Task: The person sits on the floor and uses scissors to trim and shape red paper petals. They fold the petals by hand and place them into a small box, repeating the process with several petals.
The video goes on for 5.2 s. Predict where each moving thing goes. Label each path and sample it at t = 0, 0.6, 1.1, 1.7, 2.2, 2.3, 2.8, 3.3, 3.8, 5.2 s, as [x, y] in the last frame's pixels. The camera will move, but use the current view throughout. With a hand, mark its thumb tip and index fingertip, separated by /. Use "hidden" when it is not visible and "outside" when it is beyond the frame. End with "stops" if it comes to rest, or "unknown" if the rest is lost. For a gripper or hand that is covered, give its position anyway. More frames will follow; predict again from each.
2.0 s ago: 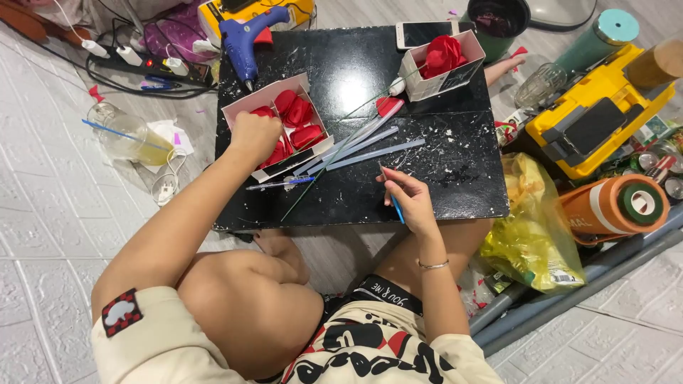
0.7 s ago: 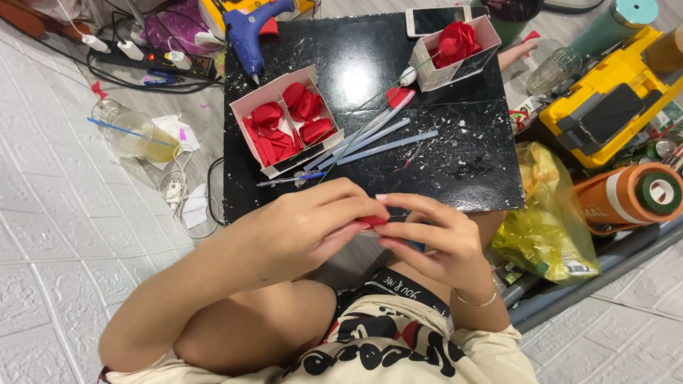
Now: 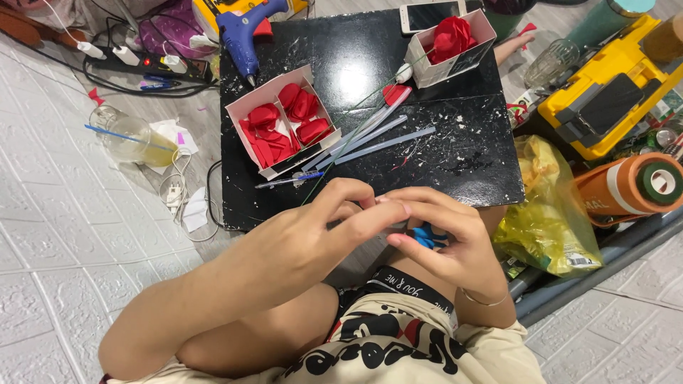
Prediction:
blue-handled scissors: [423, 234] [426, 231] [419, 237] [410, 245] [424, 233] [429, 248] [426, 240] [422, 231] [432, 229] [425, 240]
red paper petal: [375, 221] [381, 221] [389, 234] [379, 236] [369, 224] [368, 219] [377, 247] [393, 223] [389, 223] [395, 232]
left hand: [345, 232]/[395, 212] [380, 228]/[393, 207] [369, 237]/[399, 175] [361, 248]/[395, 173] [360, 231]/[380, 159] [352, 225]/[376, 159] [359, 251]/[399, 188] [368, 233]/[382, 205] [371, 234]/[394, 227] [368, 236]/[390, 238]
right hand: [387, 240]/[387, 213] [399, 233]/[390, 215] [394, 234]/[388, 221] [383, 249]/[378, 212] [396, 239]/[403, 235] [414, 253]/[436, 226] [386, 247]/[378, 230] [398, 227]/[386, 209] [395, 237]/[379, 209] [387, 239]/[373, 213]

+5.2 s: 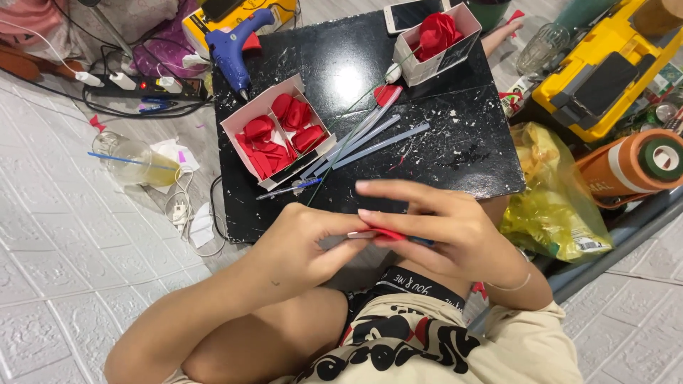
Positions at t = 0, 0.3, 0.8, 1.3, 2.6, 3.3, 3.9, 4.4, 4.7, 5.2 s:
blue-handled scissors: [414, 239] [380, 240] [473, 288] [475, 295] [393, 255] [363, 257] [371, 253] [371, 250] [385, 256] [379, 225]
red paper petal: [386, 234] [370, 226] [354, 219] [366, 221] [344, 282] [337, 284] [328, 246] [332, 270] [340, 259] [328, 256]
left hand: [360, 240]/[383, 240] [339, 235]/[374, 223] [327, 227]/[364, 221] [341, 230]/[370, 220] [326, 273]/[343, 275] [326, 272]/[340, 268] [317, 247]/[343, 238] [323, 254]/[345, 253] [322, 253]/[351, 245] [302, 243]/[338, 240]
right hand: [379, 241]/[361, 217] [392, 256]/[393, 233] [491, 258]/[485, 250] [473, 271]/[468, 270] [358, 282]/[322, 267] [346, 290]/[308, 265] [350, 269]/[331, 259] [337, 271]/[304, 254] [361, 277]/[341, 259] [352, 246]/[311, 239]

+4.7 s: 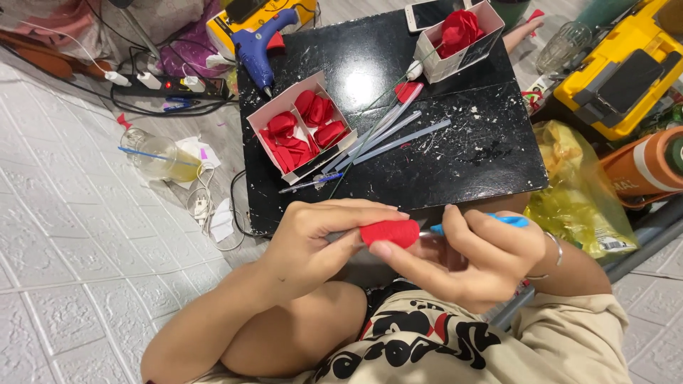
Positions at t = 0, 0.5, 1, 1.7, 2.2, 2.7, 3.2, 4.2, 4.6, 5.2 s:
blue-handled scissors: [438, 228] [435, 195] [421, 216] [453, 240] [446, 209] hidden hidden hidden hidden hidden
red paper petal: [390, 233] [378, 229] [353, 181] [378, 216] [390, 235] [378, 226] [379, 229] [387, 224] [387, 229] [388, 234]
left hand: [370, 227]/[398, 220] [348, 219]/[385, 216] [358, 182]/[373, 172] [376, 217]/[400, 212] [385, 227]/[393, 168] [386, 223]/[404, 183] [377, 220]/[382, 157] [375, 222]/[360, 142] [370, 221]/[380, 156] [364, 230]/[385, 165]
right hand: [414, 247]/[391, 232] [409, 215]/[367, 209] [416, 225]/[402, 181] [434, 263]/[462, 215] [410, 235]/[382, 218] [405, 224]/[402, 215] [399, 223]/[380, 212] [399, 225]/[381, 196] [388, 230]/[371, 205] [390, 237]/[369, 212]

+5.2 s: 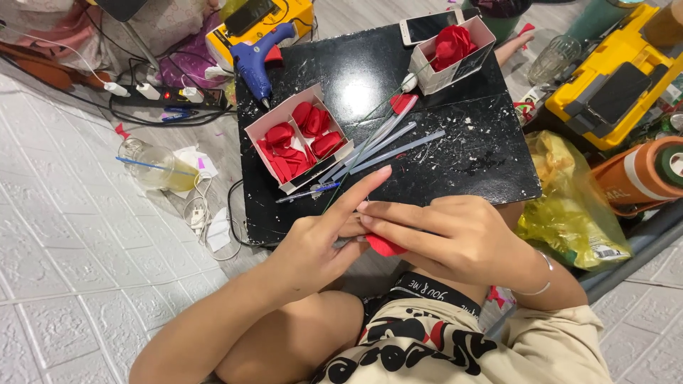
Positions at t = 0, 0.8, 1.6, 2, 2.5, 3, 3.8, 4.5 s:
red paper petal: [384, 244] [371, 244] [385, 217] [384, 229] [373, 221] [385, 230] [375, 229] [388, 240]
left hand: [361, 240]/[381, 177] [354, 236]/[373, 163] [378, 231]/[386, 214] [373, 230]/[385, 219] [372, 223]/[391, 218] [366, 235]/[393, 224] [366, 225]/[380, 222] [361, 232]/[373, 237]
right hand: [386, 247]/[366, 222] [395, 245]/[370, 228] [408, 219]/[381, 203] [404, 231]/[377, 208] [401, 246]/[385, 184] [402, 238]/[378, 201] [399, 230]/[378, 211] [393, 239]/[365, 217]

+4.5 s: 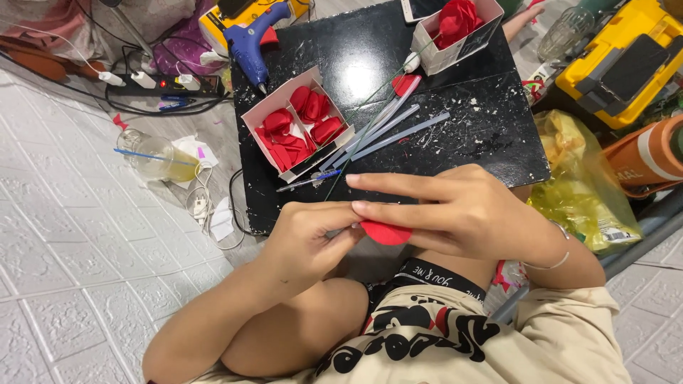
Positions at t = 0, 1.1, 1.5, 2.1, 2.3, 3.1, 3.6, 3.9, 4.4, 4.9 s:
blue-handled scissors: hidden hidden [429, 216] [424, 215] [425, 217] [432, 194] [433, 214] [395, 222] [428, 199] [428, 187]
red paper petal: [386, 231] [387, 226] [386, 215] [386, 238] [387, 237] [382, 219] [380, 220] [362, 206] [255, 115] [271, 112]
left hand: [358, 223]/[371, 228] [355, 218]/[371, 222] [356, 216]/[386, 198] [361, 218]/[381, 223] [359, 220]/[368, 230] [371, 210]/[388, 205] [380, 217]/[399, 211] [360, 205]/[378, 191] [256, 122]/[247, 104] [261, 117]/[268, 115]
right hand: [391, 231]/[360, 209] [397, 221]/[369, 212] [407, 234]/[379, 220] [392, 233]/[358, 214] [393, 225]/[361, 215] [400, 213]/[369, 198] [411, 223]/[392, 210] [399, 227]/[384, 193] [395, 168]/[388, 164] [413, 169]/[404, 163]

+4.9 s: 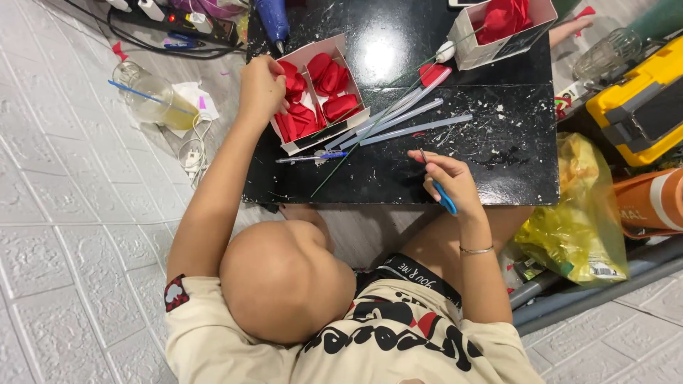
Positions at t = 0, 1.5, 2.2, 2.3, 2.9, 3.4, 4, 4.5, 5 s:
blue-handled scissors: [439, 188] [439, 188] [436, 189] [436, 189] [434, 187] [436, 189] [436, 190] [446, 197] [454, 228]
red paper petal: hidden hidden hidden hidden hidden hidden [289, 107] [361, 170] [417, 207]
left hand: [276, 76]/[284, 75] [292, 92]/[295, 87] [292, 96]/[295, 86] [293, 98]/[297, 87] [285, 99]/[292, 103] [313, 105]/[316, 106] [289, 110]/[295, 106] [372, 204]/[374, 168] [413, 214]/[420, 121]
right hand: [428, 165]/[420, 158] [429, 166]/[420, 157] [427, 168]/[419, 159] [427, 168]/[418, 159] [426, 167]/[417, 160] [427, 169]/[418, 159] [428, 170]/[420, 161] [440, 174]/[430, 166] [428, 229]/[431, 190]

